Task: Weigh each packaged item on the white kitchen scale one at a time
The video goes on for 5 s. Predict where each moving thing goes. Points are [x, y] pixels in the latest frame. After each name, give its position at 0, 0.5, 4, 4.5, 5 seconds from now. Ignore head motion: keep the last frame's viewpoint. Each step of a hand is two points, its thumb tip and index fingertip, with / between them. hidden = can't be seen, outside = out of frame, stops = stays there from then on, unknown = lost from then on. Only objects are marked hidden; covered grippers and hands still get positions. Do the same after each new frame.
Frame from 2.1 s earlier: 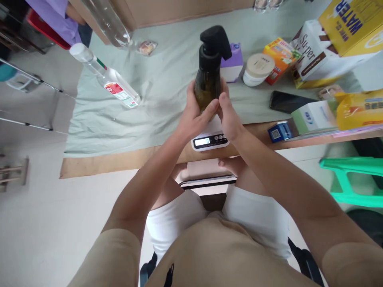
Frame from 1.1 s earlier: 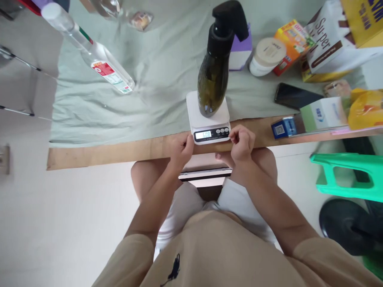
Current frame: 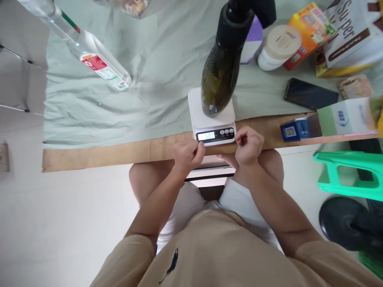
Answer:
clear bottle with white cap and red label: [87, 52] [87, 52] [78, 49] [218, 63] [222, 75]
left hand: [200, 142]/[191, 157] [198, 141]/[190, 157] [89, 47]/[89, 57] [208, 65]/[211, 75] [193, 92]/[194, 88]
right hand: [247, 132]/[234, 142] [248, 134]/[233, 142] [104, 89]/[103, 43] unknown

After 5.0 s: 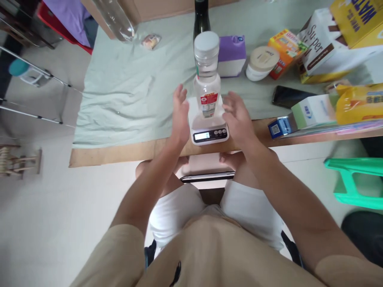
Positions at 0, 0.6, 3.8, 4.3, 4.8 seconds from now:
yellow soap packet: [363, 104] [363, 104] [363, 104] [382, 99] [291, 109]
left hand: [186, 99]/[188, 97] [180, 128]/[174, 142] [253, 138]/[249, 115] outside/[347, 105] [276, 127]/[278, 88]

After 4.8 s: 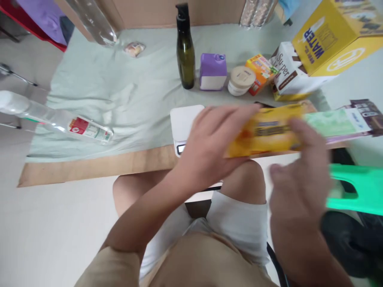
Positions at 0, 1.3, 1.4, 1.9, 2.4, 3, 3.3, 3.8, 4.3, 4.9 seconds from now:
yellow soap packet: [266, 132] [192, 128] [192, 128] [192, 128] [192, 131] [183, 133] [112, 160] [100, 155] stops
light green and white box: [335, 123] [335, 123] [335, 123] [335, 123] [335, 123] [335, 123] [335, 123] [335, 123] [335, 123] [321, 123]
left hand: [254, 148]/[253, 111] [159, 140]/[154, 152] [160, 139]/[154, 152] [161, 137]/[164, 140] [186, 143]/[185, 130] [171, 150]/[170, 133] [100, 172]/[101, 161] [74, 172]/[77, 163] [180, 163]/[183, 151] [295, 146]/[279, 112]
right hand: [266, 164]/[284, 118] [216, 138]/[215, 138] [216, 138]/[214, 138] [215, 138]/[214, 134] [198, 142]/[201, 125] [187, 152]/[192, 132] [115, 175]/[119, 154] [107, 183]/[110, 163] [214, 173]/[213, 149] [337, 138]/[367, 119]

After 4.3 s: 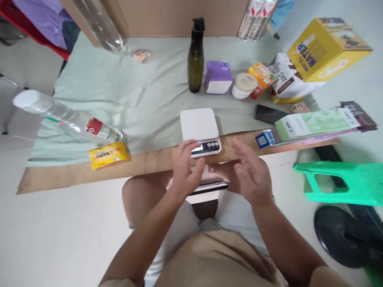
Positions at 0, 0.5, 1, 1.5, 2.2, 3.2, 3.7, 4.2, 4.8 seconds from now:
light green and white box: [317, 124] [318, 123] [315, 119] [199, 125] [204, 124] [204, 124] [191, 119] [143, 109] [140, 110]
left hand: [202, 157]/[203, 147] [305, 140]/[287, 111] [285, 138]/[274, 105] unknown
right hand: [235, 166]/[233, 144] [338, 133]/[362, 116] [343, 148]/[365, 116] [213, 142]/[216, 126] [229, 146]/[227, 146] [234, 137]/[239, 125] [208, 116]/[208, 103] [148, 93]/[150, 93] [139, 110]/[144, 100]

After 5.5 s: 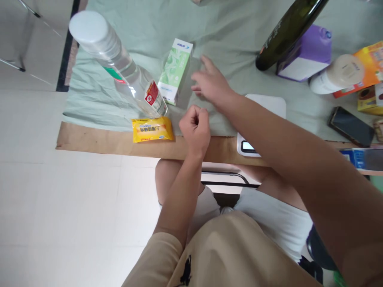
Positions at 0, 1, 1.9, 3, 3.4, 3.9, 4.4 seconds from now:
silver and black R&O toothpaste box: [374, 159] [374, 159] [329, 133] [278, 116] [274, 112] [270, 110] [270, 110]
left hand: [208, 99]/[197, 127] [364, 170]/[351, 164] [312, 155]/[297, 117] [248, 122]/[226, 134] [252, 121]/[231, 128] [228, 111]/[209, 132] [223, 113]/[209, 133]
right hand: [190, 75]/[196, 59] outside [369, 176]/outside [313, 133]/[313, 127] [296, 131]/[303, 119] [338, 135]/[319, 139] [340, 135]/[319, 139]

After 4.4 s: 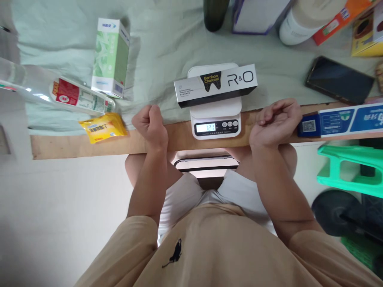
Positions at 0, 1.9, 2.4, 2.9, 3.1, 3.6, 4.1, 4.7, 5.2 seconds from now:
silver and black R&O toothpaste box: [216, 85] [108, 18] [102, 36] [102, 48] stops
blue Yunnan Baiyao toothpaste box: [349, 121] [349, 121] [349, 121] [349, 121] [349, 121] [349, 121] [349, 121] [368, 116] [303, 74]
left hand: [154, 101]/[150, 126] [114, 84]/[84, 64] [100, 118]/[96, 119] [125, 116]/[121, 118] [126, 116]/[124, 119] [157, 104]/[160, 111] [306, 143]/[299, 115] [322, 138]/[318, 106] [225, 107]/[218, 54]
right hand: [297, 101]/[277, 110] [144, 6]/outside [108, 19]/outside [103, 21]/[105, 13] [117, 4]/[121, 5] [316, 153]/[303, 149] outside [382, 145]/outside [335, 119]/outside

